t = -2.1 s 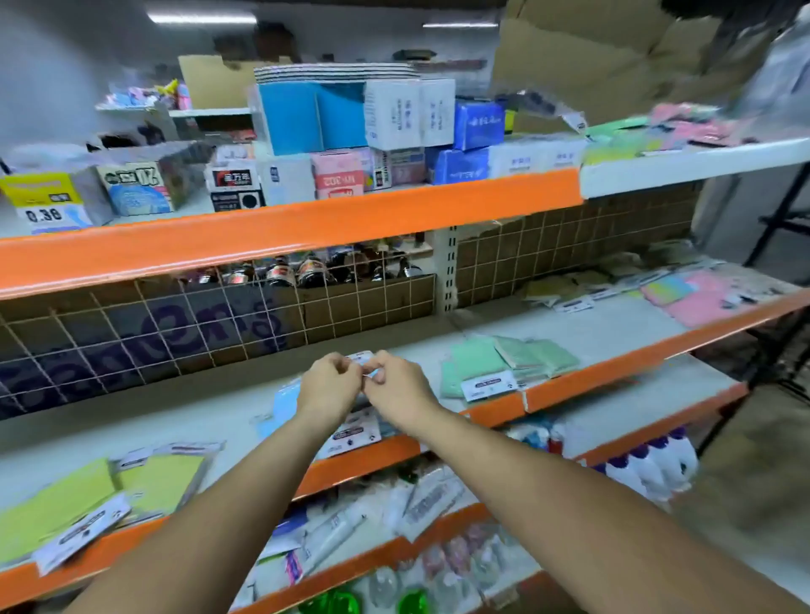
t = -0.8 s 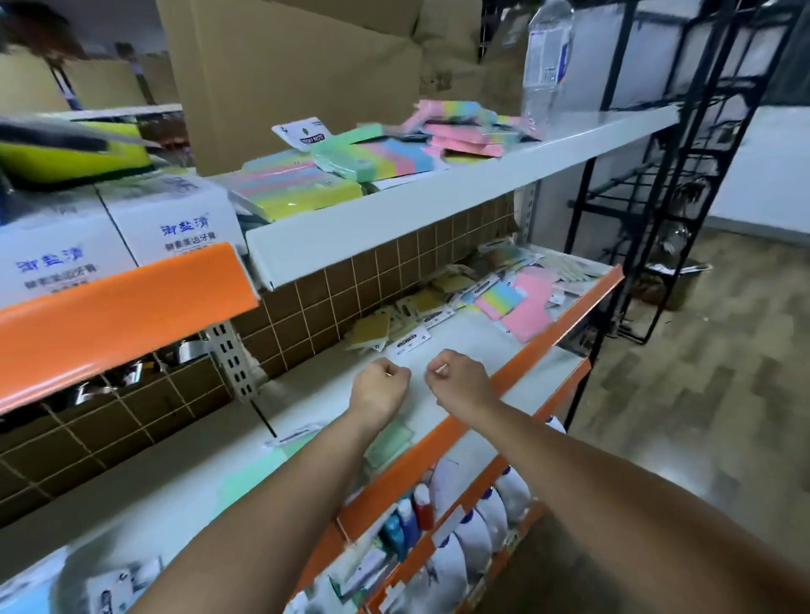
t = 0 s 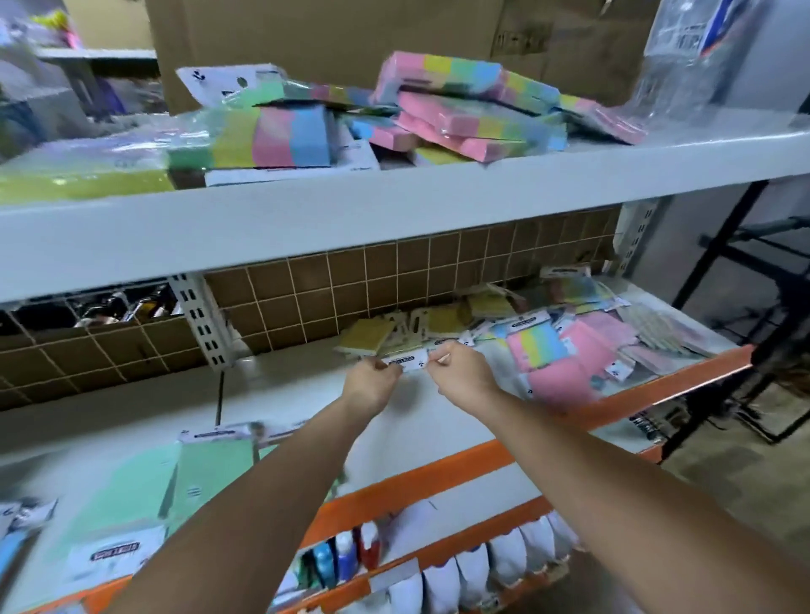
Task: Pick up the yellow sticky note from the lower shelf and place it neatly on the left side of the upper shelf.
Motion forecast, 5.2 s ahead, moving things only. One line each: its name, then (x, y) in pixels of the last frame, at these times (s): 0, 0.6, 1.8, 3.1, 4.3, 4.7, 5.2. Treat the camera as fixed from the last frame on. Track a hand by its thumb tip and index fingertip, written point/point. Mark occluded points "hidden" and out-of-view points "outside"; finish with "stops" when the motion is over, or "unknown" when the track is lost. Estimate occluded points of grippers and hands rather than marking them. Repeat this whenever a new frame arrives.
yellow sticky note pack: (366, 337) (364, 336) (384, 332) (331, 365) (263, 380) (64, 444) outside
yellow sticky note pack: (443, 320) (443, 320) (443, 320) (375, 331) (310, 363) (108, 447) outside
left hand: (398, 365)/(393, 375) (378, 343)/(382, 355) (356, 353)/(365, 342) (331, 376)/(318, 366) (276, 385)/(272, 393) (68, 474)/(65, 474) outside
right hand: (428, 362)/(426, 360) (417, 343)/(422, 352) (423, 331)/(417, 340) (402, 330)/(405, 326) (326, 335)/(324, 340) (77, 424)/(112, 435) outside

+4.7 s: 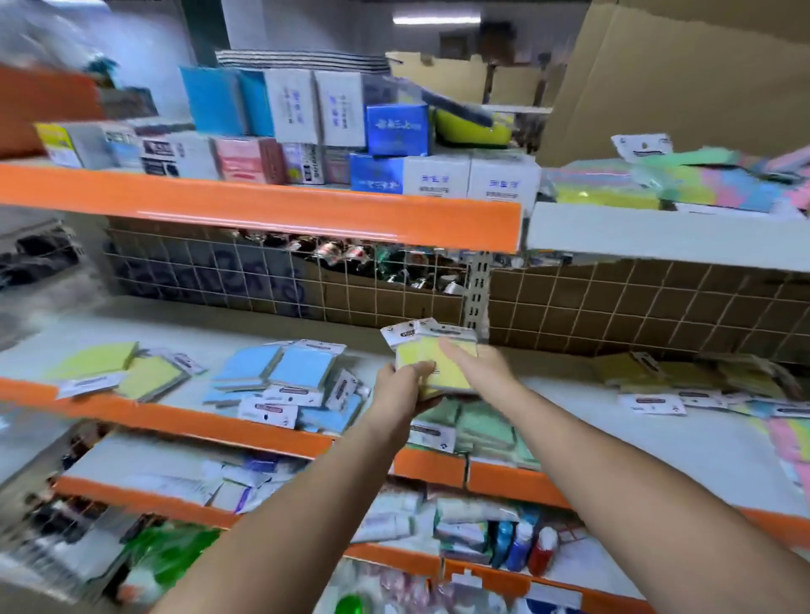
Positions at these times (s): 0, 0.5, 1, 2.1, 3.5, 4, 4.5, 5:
yellow sticky note pack: (410, 351) (197, 354) (114, 338) (59, 341) (61, 346) (69, 339) (38, 346) hidden
yellow sticky note pack: (448, 361) (260, 361) (169, 345) (114, 345) (98, 343) (99, 346) (99, 346) hidden
left hand: (432, 367)/(422, 367) (250, 367)/(247, 365) (157, 353)/(161, 357) (55, 347)/(64, 357) (83, 328)/(63, 331) (114, 310)/(118, 314) (220, 330)/(217, 335) (406, 397)/(400, 400)
right hand: (441, 339)/(447, 355) (264, 338)/(277, 351) (167, 346)/(189, 349) (130, 345)/(172, 341) (128, 341)/(163, 343) (155, 332)/(174, 342) (241, 350)/(239, 349) (430, 417)/(426, 417)

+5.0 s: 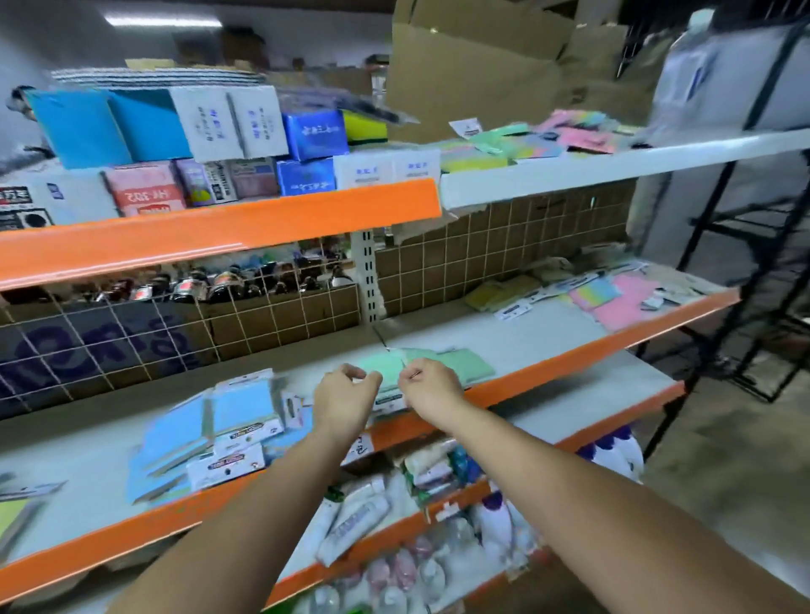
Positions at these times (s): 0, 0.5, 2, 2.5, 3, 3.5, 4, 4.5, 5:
bunch of yellow sticky note packs: (486, 296) (486, 296) (486, 296) (486, 296) (489, 298) (501, 294) (504, 307) (484, 312) (477, 319)
left hand: (379, 371)/(369, 380) (508, 351)/(499, 354) (518, 311)/(485, 307) (496, 301)/(474, 302) (502, 302)/(499, 306) (519, 310)/(526, 304) (513, 297)/(502, 306) (488, 308)/(484, 308) (483, 314)/(474, 316)
right hand: (402, 379)/(397, 381) (538, 365)/(536, 366) (552, 309)/(549, 311) (525, 296)/(524, 303) (505, 286)/(508, 293) (512, 287)/(515, 292) (524, 295)/(524, 295) (527, 280)/(542, 277) (531, 287)/(531, 287)

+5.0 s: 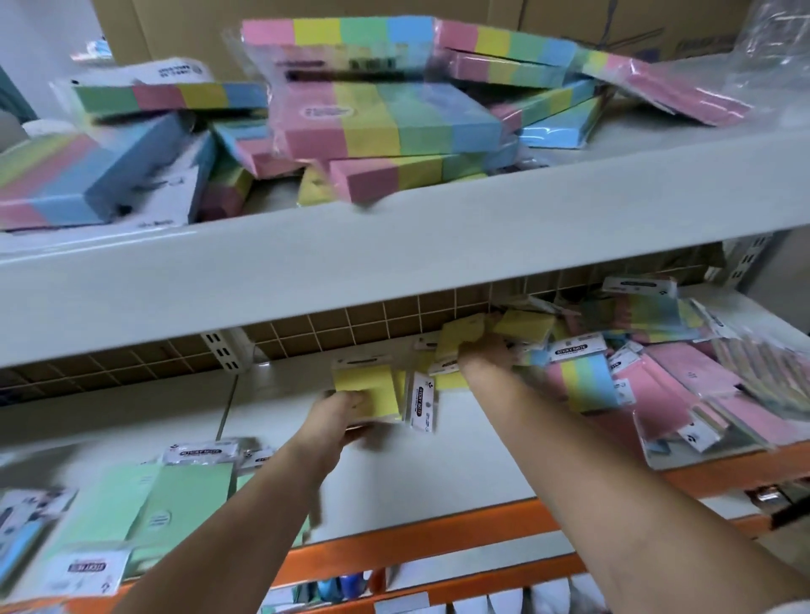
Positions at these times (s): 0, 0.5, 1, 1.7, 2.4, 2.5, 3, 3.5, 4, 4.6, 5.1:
bunch of yellow sticky note packs: (370, 391) (340, 409) (206, 437) outside outside outside outside outside outside outside outside
yellow sticky note pack: (458, 341) (395, 365) (255, 430) outside outside outside outside outside outside outside outside
left hand: (360, 397)/(358, 390) (338, 422)/(329, 417) (221, 444)/(237, 434) outside outside outside outside outside outside outside outside
right hand: (475, 348)/(485, 343) (418, 360)/(413, 354) (266, 420)/(273, 421) outside outside outside outside outside outside outside outside

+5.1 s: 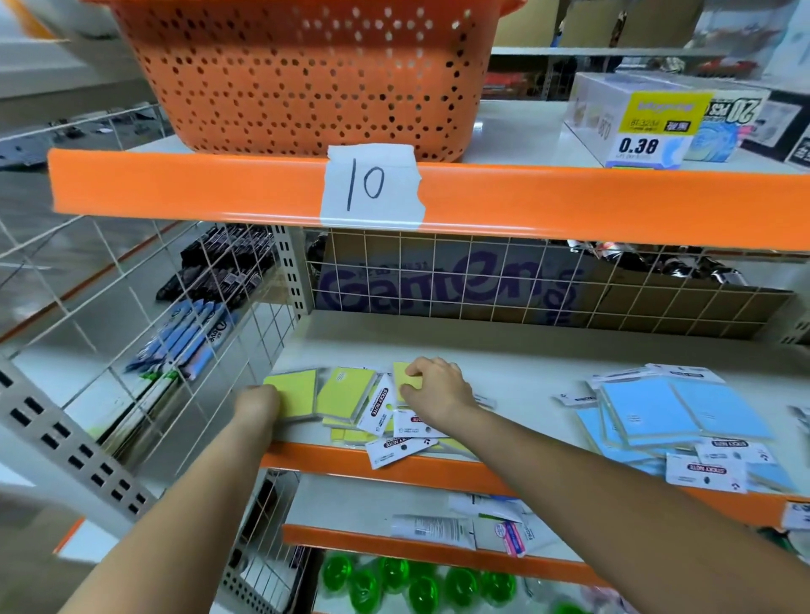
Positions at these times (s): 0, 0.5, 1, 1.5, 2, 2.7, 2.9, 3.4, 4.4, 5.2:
bunch of yellow sticky note packs: (294, 394) (333, 404) (332, 408) (335, 413) (312, 407) (312, 407) hidden hidden hidden hidden
left hand: (263, 399)/(264, 398) (316, 395)/(314, 408) (311, 387)/(296, 377) (335, 385)/(324, 381) (398, 361)/(377, 349) (794, 452)/(744, 431) outside outside outside outside
right hand: (407, 380)/(407, 365) (412, 380)/(422, 361) (411, 380)/(420, 360) (425, 389)/(428, 370) (496, 396)/(489, 379) outside outside outside outside outside

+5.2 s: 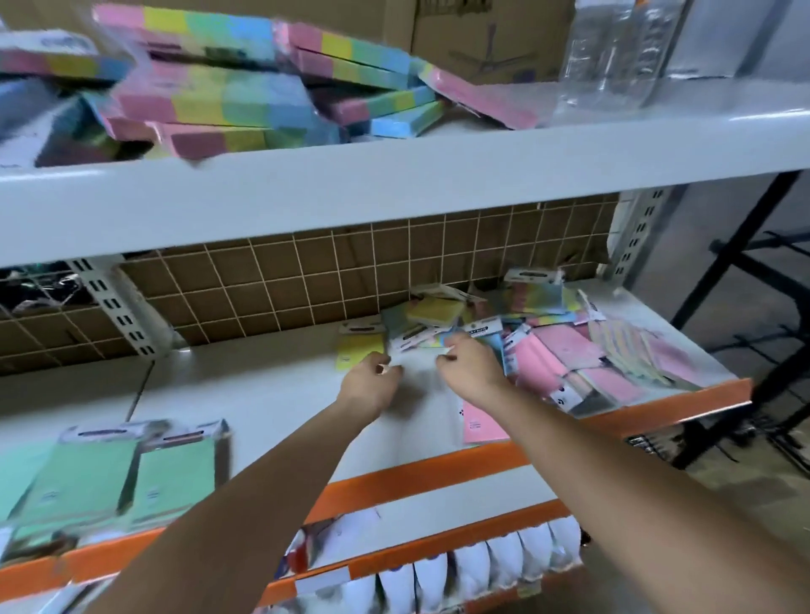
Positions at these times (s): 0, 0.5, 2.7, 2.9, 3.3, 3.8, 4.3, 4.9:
yellow sticky note pack: (359, 347) (363, 344) hidden (394, 324) (370, 314) (326, 327) (337, 354) (289, 376)
yellow sticky note pack: (435, 310) (432, 308) (409, 304) (422, 308) (434, 313) (394, 310) (402, 329) (327, 360)
left hand: (396, 362)/(388, 358) (361, 353)/(336, 347) unknown
right hand: (442, 355)/(444, 341) (447, 315)/(454, 284) (429, 310)/(429, 303) (417, 322)/(415, 315) (433, 317)/(463, 314) (402, 319)/(413, 317) (417, 340)/(420, 337) (333, 362)/(343, 369)

